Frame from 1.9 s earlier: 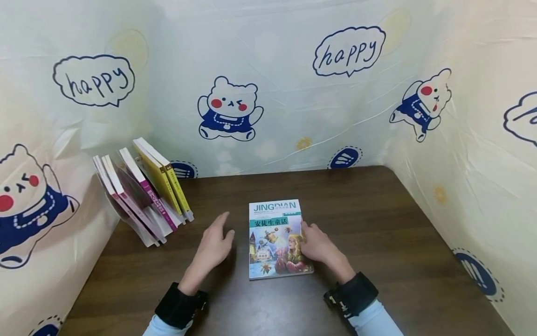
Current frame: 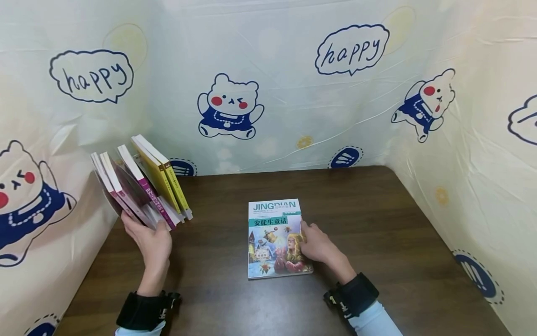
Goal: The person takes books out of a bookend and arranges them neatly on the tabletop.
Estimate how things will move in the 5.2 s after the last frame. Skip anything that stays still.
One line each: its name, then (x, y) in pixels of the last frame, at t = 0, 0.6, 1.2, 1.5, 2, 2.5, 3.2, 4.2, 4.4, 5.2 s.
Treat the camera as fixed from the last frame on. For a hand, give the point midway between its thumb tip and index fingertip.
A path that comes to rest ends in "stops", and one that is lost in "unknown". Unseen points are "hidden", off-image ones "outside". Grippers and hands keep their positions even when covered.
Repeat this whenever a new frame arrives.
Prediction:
pair of books with pink illustrated cover: (120, 200) (121, 199) (123, 198) (124, 199) (125, 199) (120, 203) (118, 204) (121, 209) stops

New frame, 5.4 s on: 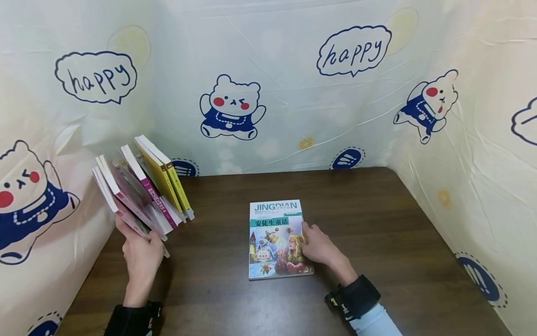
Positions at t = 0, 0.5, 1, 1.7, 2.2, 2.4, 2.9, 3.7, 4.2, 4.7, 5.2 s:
pair of books with pink illustrated cover: (126, 212) (127, 212) (126, 213) (125, 215) (124, 217) (123, 218) (121, 218) (111, 214) (103, 212) (97, 211) (87, 210)
left hand: (125, 220) (125, 221) (124, 223) (122, 226) (122, 230) (123, 232) (121, 234) (118, 234) (113, 235) (113, 234) (110, 231)

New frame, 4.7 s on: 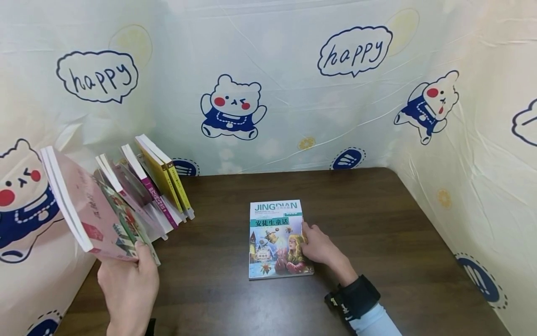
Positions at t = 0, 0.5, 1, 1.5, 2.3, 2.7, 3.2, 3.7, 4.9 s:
pair of books with pink illustrated cover: (98, 210) (88, 209) (79, 209) (76, 214) (117, 206) (137, 203) (164, 199) (185, 201) (210, 204)
left hand: (114, 233) (111, 230) (108, 228) (100, 232) (133, 228) (149, 226) (167, 228) (183, 225) (208, 222)

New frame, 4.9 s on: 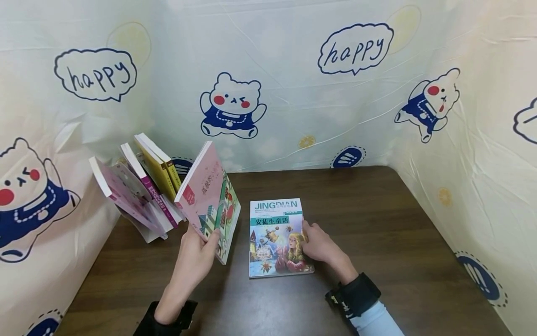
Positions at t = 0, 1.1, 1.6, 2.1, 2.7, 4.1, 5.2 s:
pair of books with pink illustrated cover: (210, 203) (226, 207) (233, 210) (244, 214) (252, 216) (263, 216) (268, 218)
left hand: (208, 221) (217, 215) (225, 217) (233, 218) (237, 217) (237, 214) (236, 212)
right hand: (295, 233) (288, 222) (276, 218) (269, 212) (269, 210) (280, 215) (283, 219)

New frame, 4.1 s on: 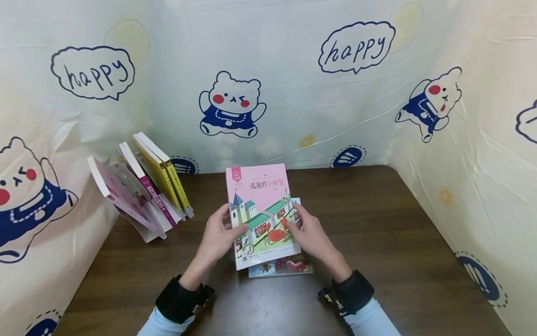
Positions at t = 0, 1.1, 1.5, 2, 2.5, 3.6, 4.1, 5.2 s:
pair of books with pink illustrated cover: (263, 216) (268, 218) (270, 220) (274, 223) (277, 227) (278, 232) stops
left hand: (237, 214) (236, 212) (238, 214) (237, 216) (242, 224) (249, 235) stops
right hand: (280, 215) (282, 219) (283, 221) (287, 224) (289, 227) (290, 234) stops

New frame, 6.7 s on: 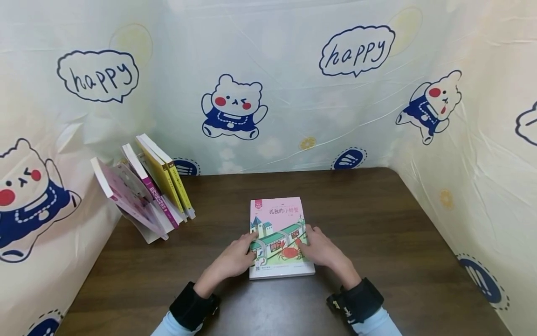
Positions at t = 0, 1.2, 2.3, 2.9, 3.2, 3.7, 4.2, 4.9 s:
left hand: (250, 243) (206, 219) (170, 228) (146, 226) (144, 224) (142, 221) (133, 211) (127, 204)

